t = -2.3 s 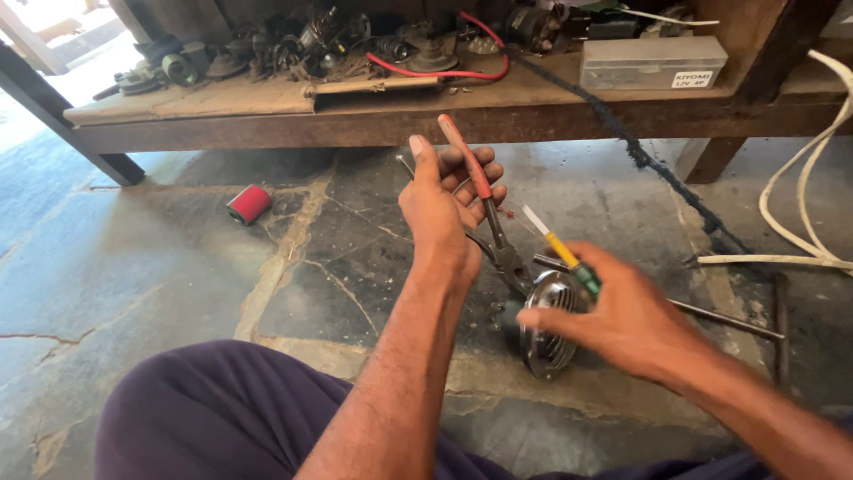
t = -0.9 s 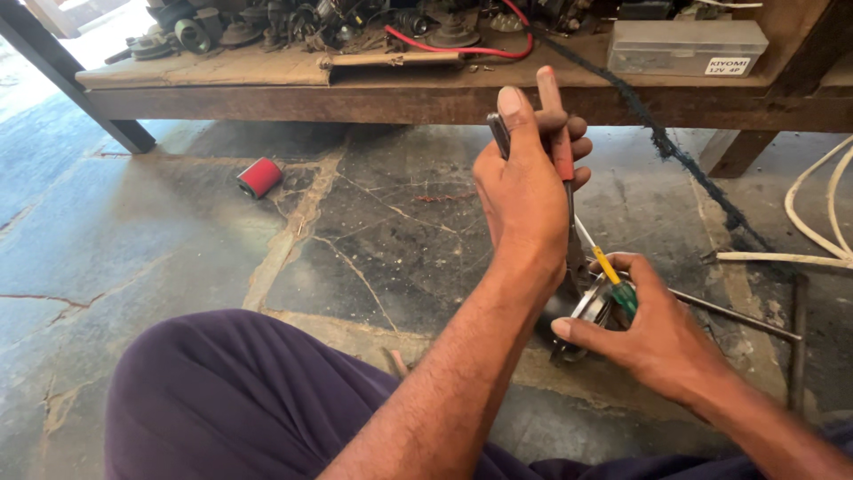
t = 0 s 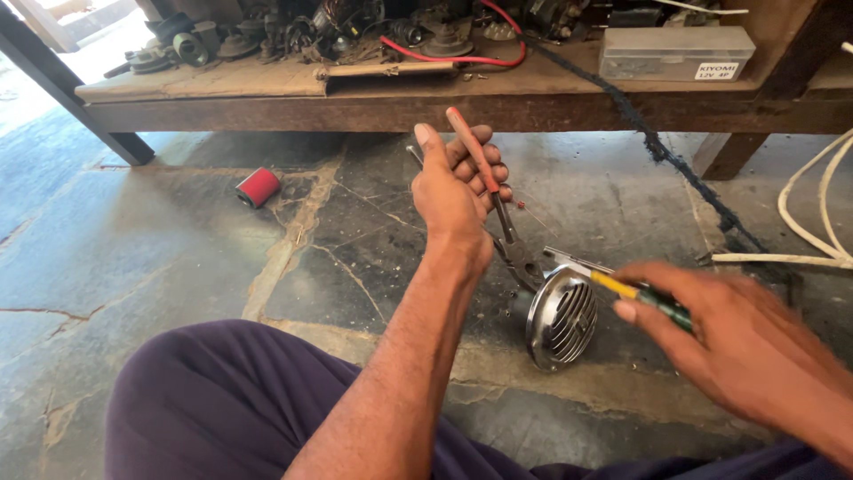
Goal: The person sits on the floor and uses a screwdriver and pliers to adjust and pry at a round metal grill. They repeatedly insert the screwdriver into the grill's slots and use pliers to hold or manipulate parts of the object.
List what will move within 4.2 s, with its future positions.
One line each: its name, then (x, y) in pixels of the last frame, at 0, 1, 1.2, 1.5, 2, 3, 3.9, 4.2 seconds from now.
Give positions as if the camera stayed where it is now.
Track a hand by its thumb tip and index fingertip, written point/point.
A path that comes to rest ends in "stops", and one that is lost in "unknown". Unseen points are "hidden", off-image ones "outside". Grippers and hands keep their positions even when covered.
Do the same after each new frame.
red-handled pliers: (501, 213) (508, 207) stops
green and yellow screwdriver: (629, 292) (617, 311) (620, 314) (614, 322) (618, 322) (604, 318) stops
left hand: (418, 128)/(488, 135) (429, 115)/(500, 135) (431, 114)/(502, 134) (433, 113)/(503, 135) (438, 109)/(505, 132) (447, 105)/(512, 130) (443, 109)/(508, 132) (440, 110)/(507, 132)
right hand: (638, 318)/(641, 293) (636, 345)/(621, 302) (631, 337)/(633, 306) (633, 326)/(637, 337) (620, 347)/(626, 317) (612, 335)/(606, 316) (600, 333)/(586, 314) (606, 331)/(598, 314)

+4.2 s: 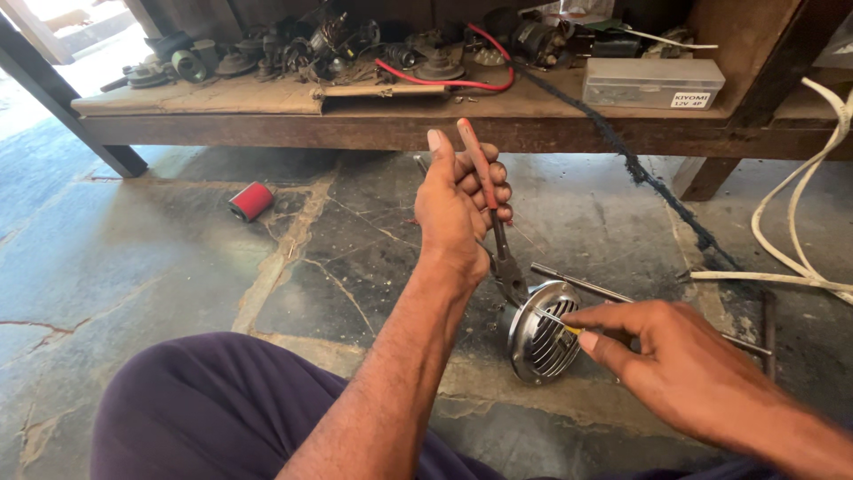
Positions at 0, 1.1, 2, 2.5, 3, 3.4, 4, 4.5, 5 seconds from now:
red-handled pliers: (497, 223) (494, 231) (477, 220) (521, 222) (535, 224) (526, 226) (485, 225) (498, 223) (511, 218)
green and yellow screwdriver: (581, 333) (636, 280) (602, 309) (614, 302) (620, 303) (695, 282) (595, 336) (586, 334) (600, 345)
left hand: (429, 133)/(493, 155) (419, 153)/(484, 167) (402, 148)/(448, 163) (450, 139)/(505, 161) (480, 132)/(512, 176) (463, 134)/(494, 181) (416, 145)/(449, 183) (438, 138)/(467, 180) (460, 131)/(485, 179)
right hand: (586, 345)/(579, 329) (589, 291)/(596, 275) (566, 319)/(556, 305) (566, 324)/(577, 273) (562, 325)/(578, 275) (636, 292)/(634, 275) (619, 375)/(609, 343) (639, 391)/(600, 336) (620, 352)/(617, 356)

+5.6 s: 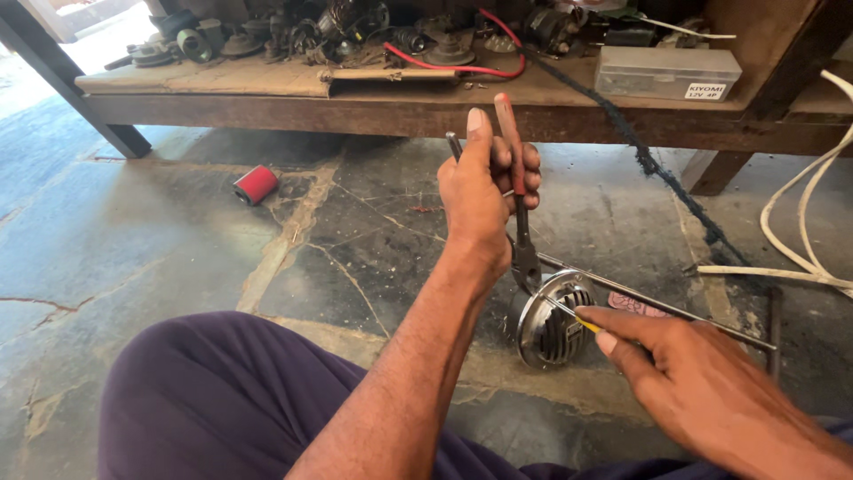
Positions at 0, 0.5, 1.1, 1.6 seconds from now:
green and yellow screwdriver: (596, 329) (615, 336) (590, 326) (604, 336)
left hand: (472, 114)/(497, 165) (481, 113)/(503, 161) (488, 111)/(510, 158) (493, 109)/(510, 156)
right hand: (595, 337)/(581, 312) (618, 318)/(599, 318) (592, 330)/(578, 306) (602, 320)/(593, 316)

